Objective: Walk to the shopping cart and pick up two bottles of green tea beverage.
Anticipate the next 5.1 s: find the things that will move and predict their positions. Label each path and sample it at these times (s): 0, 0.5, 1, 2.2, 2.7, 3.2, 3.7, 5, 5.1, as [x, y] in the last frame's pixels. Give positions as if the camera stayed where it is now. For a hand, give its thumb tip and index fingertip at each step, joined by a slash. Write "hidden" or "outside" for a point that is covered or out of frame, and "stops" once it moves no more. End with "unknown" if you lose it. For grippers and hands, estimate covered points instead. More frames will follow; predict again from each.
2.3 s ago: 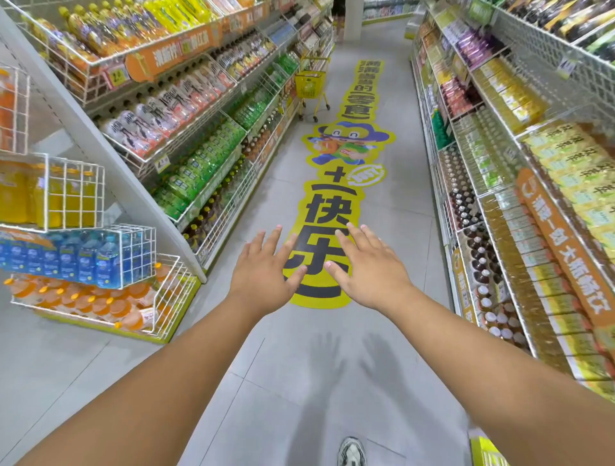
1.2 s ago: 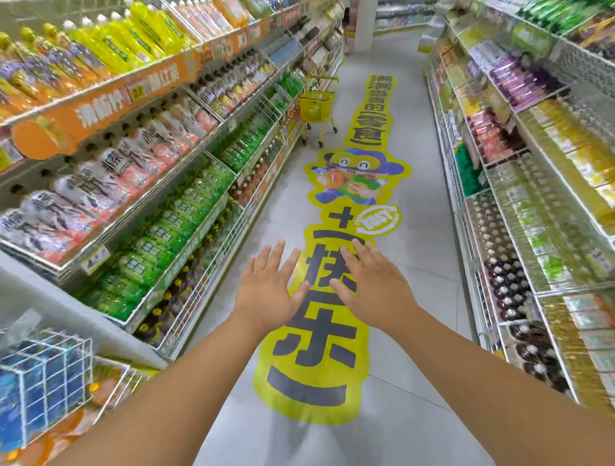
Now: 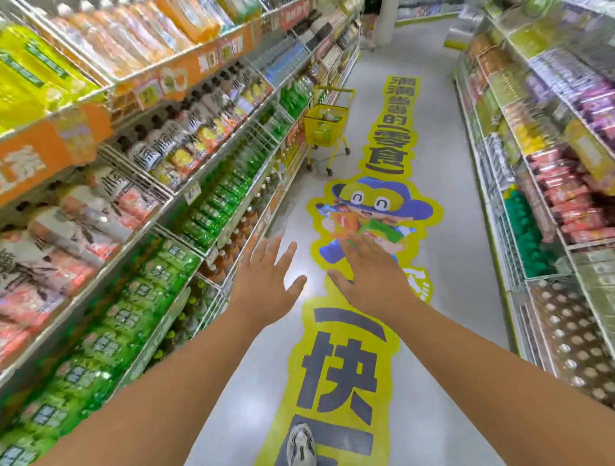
left hand: [302, 270]/[291, 239] [308, 175]/[299, 157] [325, 126]/[317, 114] [334, 71]/[329, 64] [332, 62]/[327, 60] [327, 55]/[322, 51] [327, 70]/[319, 75] [327, 128]/[321, 134] [327, 129]/[324, 135]
right hand: [331, 265]/[342, 235] [331, 174]/[340, 163] [342, 127]/[348, 121] [347, 66]/[350, 66] [343, 62]/[347, 62] [335, 56]/[336, 54] [336, 68]/[332, 69] [331, 120]/[329, 118] [331, 122]/[330, 119]

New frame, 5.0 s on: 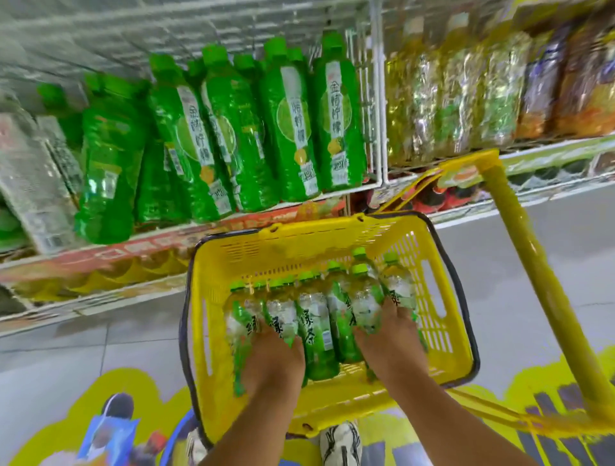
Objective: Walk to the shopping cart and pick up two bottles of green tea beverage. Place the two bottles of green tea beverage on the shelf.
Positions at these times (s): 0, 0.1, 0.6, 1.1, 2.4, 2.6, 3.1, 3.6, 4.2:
green tea bottle: [283, 329] [284, 328] [283, 326] [261, 299] outside outside outside outside outside
green tea bottle: [368, 315] [368, 313] [367, 312] [347, 293] outside outside outside outside outside
left hand: [297, 331]/[261, 323] [301, 332]/[271, 332] [296, 325]/[273, 331] [279, 303]/[243, 296] outside outside outside outside outside
right hand: [356, 323]/[389, 295] [356, 324]/[390, 296] [352, 328]/[372, 322] [324, 307]/[353, 310] outside outside outside outside outside

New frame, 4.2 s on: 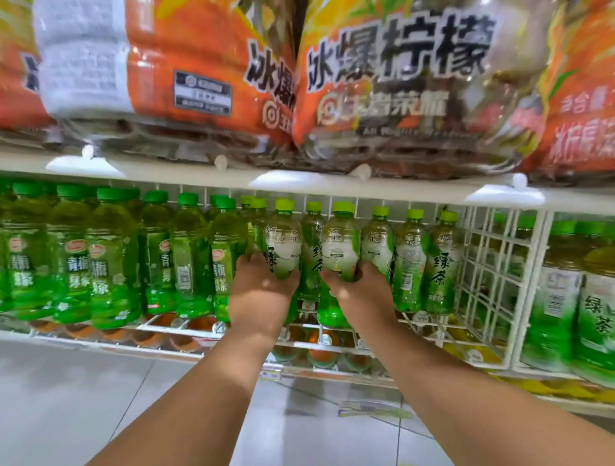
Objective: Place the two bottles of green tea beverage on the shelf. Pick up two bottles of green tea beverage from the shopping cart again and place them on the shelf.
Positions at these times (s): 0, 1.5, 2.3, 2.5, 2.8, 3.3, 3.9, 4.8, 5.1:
left hand: [300, 265]/[264, 261] [317, 312]/[302, 264] outside outside outside outside outside outside outside
right hand: [322, 269]/[341, 280] [344, 322]/[358, 267] outside outside outside outside outside outside outside

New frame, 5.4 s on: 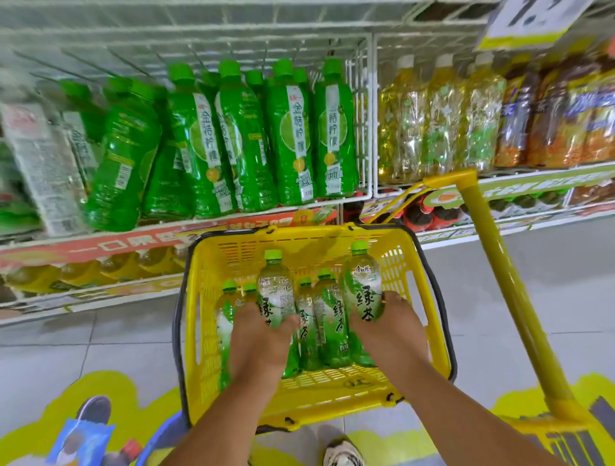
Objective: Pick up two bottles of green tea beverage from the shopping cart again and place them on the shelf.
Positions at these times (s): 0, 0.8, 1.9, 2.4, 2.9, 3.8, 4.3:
green tea bottle: [279, 311] [106, 325] outside outside outside outside outside
green tea bottle: [364, 300] [152, 350] outside outside outside outside outside
left hand: [296, 310]/[259, 303] [44, 357]/[28, 349] outside outside outside outside outside
right hand: [351, 308]/[370, 308] [134, 365]/[160, 357] outside outside outside outside outside

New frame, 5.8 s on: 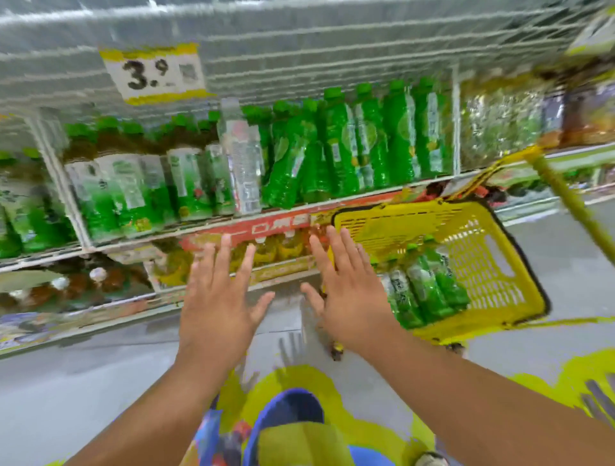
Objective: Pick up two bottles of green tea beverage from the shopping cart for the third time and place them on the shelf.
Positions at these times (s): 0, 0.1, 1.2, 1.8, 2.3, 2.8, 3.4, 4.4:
green tea bottle: [404, 296] [404, 296] [404, 296] [412, 290] [408, 273] [397, 256] [289, 277] outside
green tea bottle: [428, 282] [428, 282] [428, 282] [435, 277] [444, 264] [440, 240] [334, 252] [64, 251]
left hand: [275, 294]/[252, 251] [319, 289]/[295, 250] [446, 266]/[418, 240] [439, 278]/[405, 276] [431, 265]/[417, 269] [425, 244]/[385, 242] [308, 272]/[284, 268] outside
right hand: [313, 283]/[324, 240] [356, 280]/[365, 239] [450, 255]/[452, 230] [432, 273]/[438, 274] [443, 262]/[452, 265] [444, 246]/[442, 238] [328, 264]/[328, 248] [15, 258]/[54, 247]

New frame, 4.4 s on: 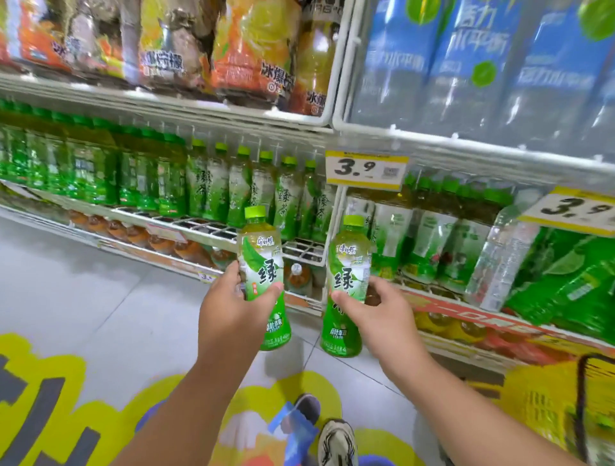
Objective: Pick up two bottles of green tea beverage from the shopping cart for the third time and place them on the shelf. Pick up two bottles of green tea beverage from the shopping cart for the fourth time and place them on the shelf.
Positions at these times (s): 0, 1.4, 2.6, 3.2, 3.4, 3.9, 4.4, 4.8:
green tea bottle: [262, 277] [193, 180] [195, 181] [195, 181] [195, 181] hidden hidden hidden
green tea bottle: [347, 285] [309, 204] [316, 206] [316, 206] [316, 206] hidden hidden hidden
left hand: [278, 277]/[266, 262] [206, 184]/[189, 183] [198, 212]/[182, 181] [243, 256]/[242, 220] [277, 289]/[279, 247] [445, 411]/[449, 346] outside/[598, 402] outside
right hand: [329, 286]/[340, 277] [297, 206]/[316, 211] [269, 220]/[301, 205] [272, 271]/[302, 245] [306, 302]/[339, 273] [506, 462]/[555, 430] outside outside

